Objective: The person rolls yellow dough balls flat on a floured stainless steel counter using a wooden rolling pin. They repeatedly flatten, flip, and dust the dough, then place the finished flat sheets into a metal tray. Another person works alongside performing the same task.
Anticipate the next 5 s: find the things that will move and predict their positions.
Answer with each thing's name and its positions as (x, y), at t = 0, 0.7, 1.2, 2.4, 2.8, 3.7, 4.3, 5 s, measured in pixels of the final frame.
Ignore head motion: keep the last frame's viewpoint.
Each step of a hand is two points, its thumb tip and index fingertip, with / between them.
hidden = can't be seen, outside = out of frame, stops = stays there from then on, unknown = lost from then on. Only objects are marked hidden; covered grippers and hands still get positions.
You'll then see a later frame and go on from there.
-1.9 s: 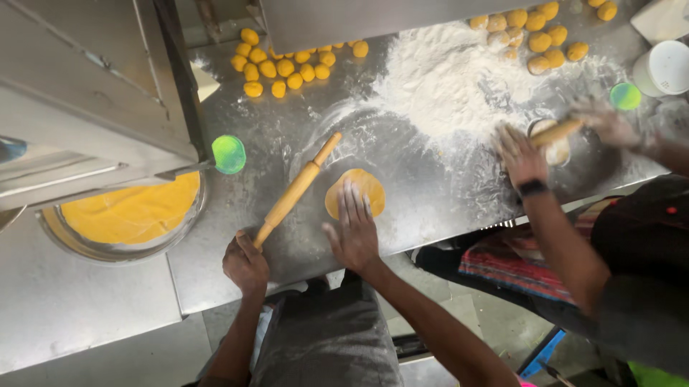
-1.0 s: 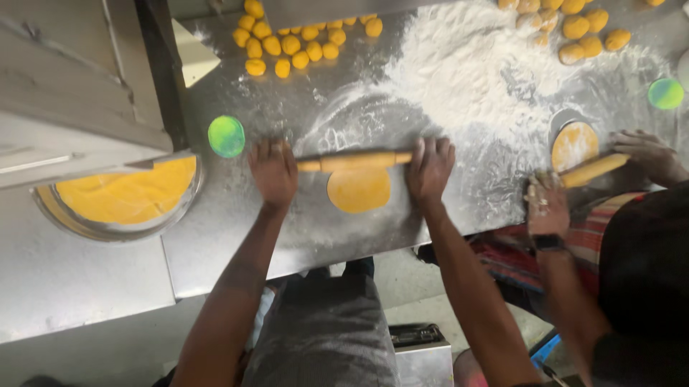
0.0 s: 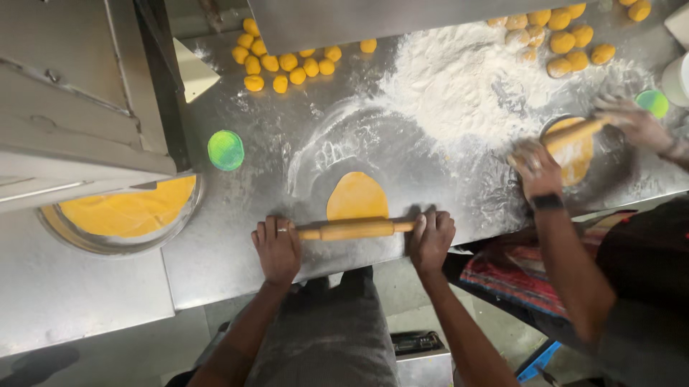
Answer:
wooden rolling pin: (356, 229) (349, 175) (355, 210) (308, 201) (281, 191) (355, 186) (338, 183) (304, 162)
left hand: (290, 204)/(282, 192) (283, 177)/(276, 167) (292, 193)/(286, 186) (246, 225)/(253, 234) (229, 225)/(241, 238) (290, 180)/(282, 169) (283, 199)/(284, 201) (260, 206)/(269, 211)
right hand: (420, 197)/(424, 185) (420, 179)/(423, 175) (418, 197)/(429, 184) (356, 216)/(379, 192) (339, 200)/(341, 166) (419, 172)/(418, 171) (420, 126)/(435, 109) (319, 215)/(335, 184)

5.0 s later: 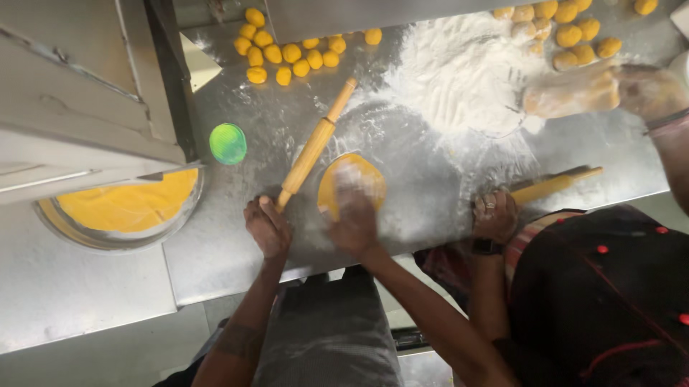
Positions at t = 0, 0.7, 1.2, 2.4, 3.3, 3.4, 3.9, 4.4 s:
wooden rolling pin: (309, 156) (317, 167) (312, 159) (344, 185) (346, 183) (347, 218) (346, 209) (345, 194)
left hand: (266, 199)/(274, 204) (266, 200)/(275, 207) (263, 197)/(274, 208) (291, 196)/(284, 197) (281, 176)/(278, 174) (281, 195)/(277, 189) (280, 192)/(274, 184) (282, 185)/(278, 181)
right hand: (323, 207)/(339, 178) (329, 202)/(357, 173) (318, 210)/(337, 174) (395, 170)/(400, 163) (403, 179)/(407, 163) (405, 191)/(408, 177) (406, 188)/(411, 178) (411, 181)/(417, 173)

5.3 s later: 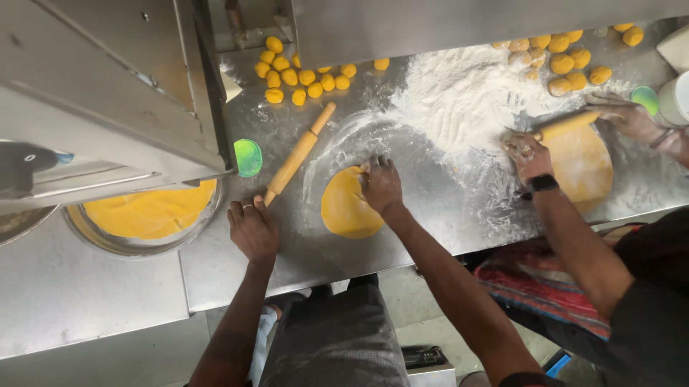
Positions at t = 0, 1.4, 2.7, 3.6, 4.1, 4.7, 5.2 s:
wooden rolling pin: (293, 162) (310, 170) (310, 170) (310, 170) (309, 166) (320, 186) (355, 187)
flattened yellow dough disc: (354, 202) (309, 231) (366, 220) (398, 208) (365, 193) (354, 183) (354, 183)
left hand: (259, 199)/(256, 205) (263, 226)/(300, 217) (360, 249)/(352, 211) (315, 218)/(295, 195) (301, 219)/(290, 204) (288, 218)/(288, 220) (302, 175)/(295, 171)
right hand: (363, 173)/(368, 160) (422, 146)/(422, 137) (395, 215)/(365, 200) (406, 201)/(397, 190) (374, 195)/(392, 171) (392, 169)/(411, 151) (418, 166)/(419, 165)

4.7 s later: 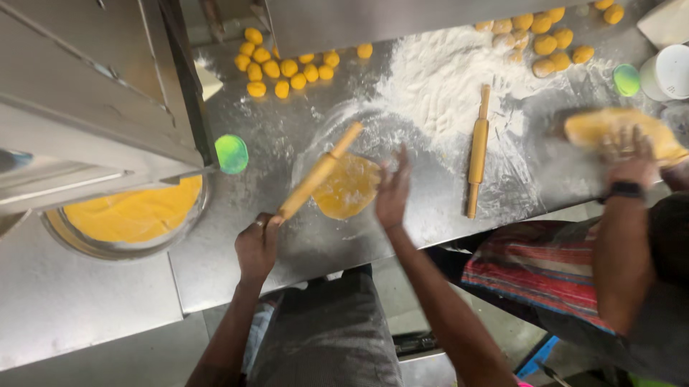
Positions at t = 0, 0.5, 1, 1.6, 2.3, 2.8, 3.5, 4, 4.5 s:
wooden rolling pin: (309, 185) (345, 185) (348, 178) (347, 177) (268, 193) (338, 180) (347, 199) (348, 189) (308, 184)
flattened yellow dough disc: (347, 187) (347, 187) (347, 187) (347, 187) (338, 176) (346, 185) stops
left hand: (277, 220)/(278, 221) (290, 174)/(283, 171) (286, 166)/(281, 163) (287, 166)/(283, 168) (229, 240)/(246, 251) (277, 177)/(274, 185) (290, 188)/(286, 188) (290, 184)/(286, 184) (241, 206)/(247, 217)
right hand: (380, 165)/(399, 146) (407, 161)/(408, 159) (409, 161)/(414, 154) (413, 156)/(416, 155) (331, 183)/(336, 151) (393, 149)/(396, 146) (408, 188)/(413, 180) (406, 183)/(409, 180) (392, 182)/(393, 161)

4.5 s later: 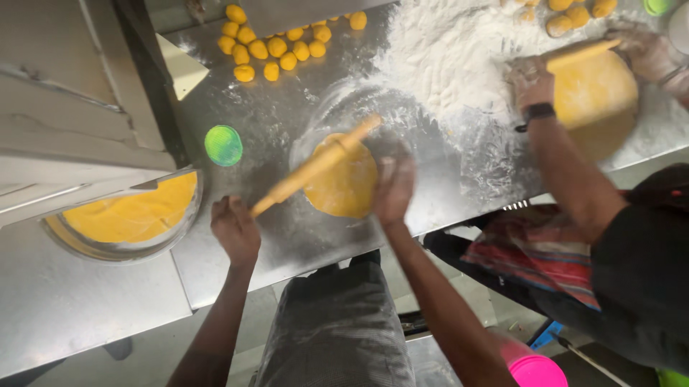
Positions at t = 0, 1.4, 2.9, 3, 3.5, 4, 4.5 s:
wooden rolling pin: (309, 171) (353, 190) (253, 230) (255, 227) (330, 188) (344, 209) (344, 208)
left hand: (240, 198)/(249, 209) (291, 179)/(289, 183) (208, 283)/(227, 289) (211, 278)/(230, 286) (262, 194)/(265, 204) (279, 192)/(275, 194) (278, 187)/(273, 190)
right hand: (396, 164)/(398, 142) (418, 169)/(417, 167) (340, 171)/(346, 138) (339, 174)/(341, 146) (398, 143)/(398, 140) (406, 193)/(407, 188) (402, 196)/(405, 186)

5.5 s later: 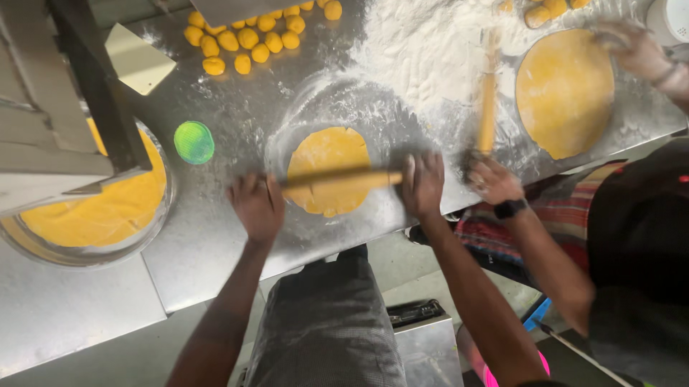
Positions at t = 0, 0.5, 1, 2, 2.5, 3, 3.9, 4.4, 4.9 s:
wooden rolling pin: (340, 183) (336, 206) (251, 202) (333, 161) (340, 164) (322, 175) (283, 194) (352, 189) (345, 118)
flattened yellow dough disc: (328, 172) (328, 172) (328, 183) (343, 159) (343, 159) (343, 159) (345, 169) (343, 159) (343, 159)
left hand: (273, 175)/(270, 180) (261, 208)/(260, 219) (188, 263)/(208, 269) (253, 162)/(254, 169) (272, 146)/(267, 148) (244, 156)/(247, 171) (218, 236)/(230, 239) (286, 184)/(281, 182) (280, 112)/(275, 116)
right hand: (408, 164)/(409, 155) (405, 178)/(408, 174) (330, 172)/(329, 137) (390, 134)/(397, 125) (393, 171)/(403, 160) (396, 169)/(394, 164) (332, 161)/(344, 128) (411, 169)/(413, 164) (415, 100)/(416, 87)

